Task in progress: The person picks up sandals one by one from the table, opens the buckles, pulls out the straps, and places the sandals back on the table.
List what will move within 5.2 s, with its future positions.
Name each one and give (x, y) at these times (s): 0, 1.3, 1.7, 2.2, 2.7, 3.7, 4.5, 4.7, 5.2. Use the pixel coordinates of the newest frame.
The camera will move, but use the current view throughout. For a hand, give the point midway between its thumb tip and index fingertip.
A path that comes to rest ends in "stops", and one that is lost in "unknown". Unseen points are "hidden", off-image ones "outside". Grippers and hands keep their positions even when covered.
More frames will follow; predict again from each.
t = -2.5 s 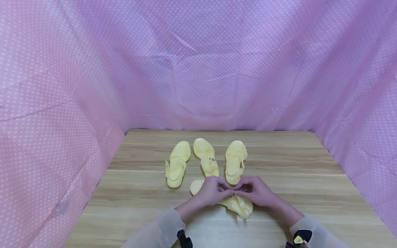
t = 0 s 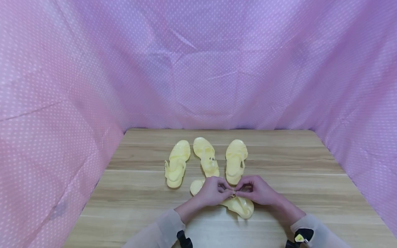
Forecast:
left hand: (232, 195) (232, 195) (231, 196) (232, 196) (234, 195) (232, 196) (233, 193) (240, 191) (235, 194)
right hand: (235, 196) (235, 196) (235, 196) (235, 197) (235, 197) (235, 196) (238, 192) (244, 185) (241, 186)

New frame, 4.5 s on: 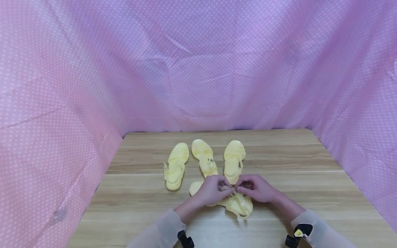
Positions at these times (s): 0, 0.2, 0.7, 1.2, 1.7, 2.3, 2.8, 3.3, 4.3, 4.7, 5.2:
left hand: (233, 193) (239, 190) (234, 193) (231, 205) (227, 203) (227, 202) (229, 199) (227, 202) (227, 196) (226, 198) (224, 198)
right hand: (237, 191) (242, 184) (240, 185) (229, 199) (230, 195) stops

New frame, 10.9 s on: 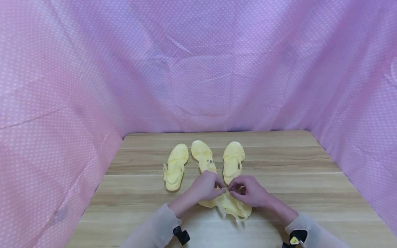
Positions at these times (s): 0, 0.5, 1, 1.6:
left hand: (224, 192) (204, 197) (201, 194) unknown
right hand: (229, 195) (235, 212) (237, 206) unknown

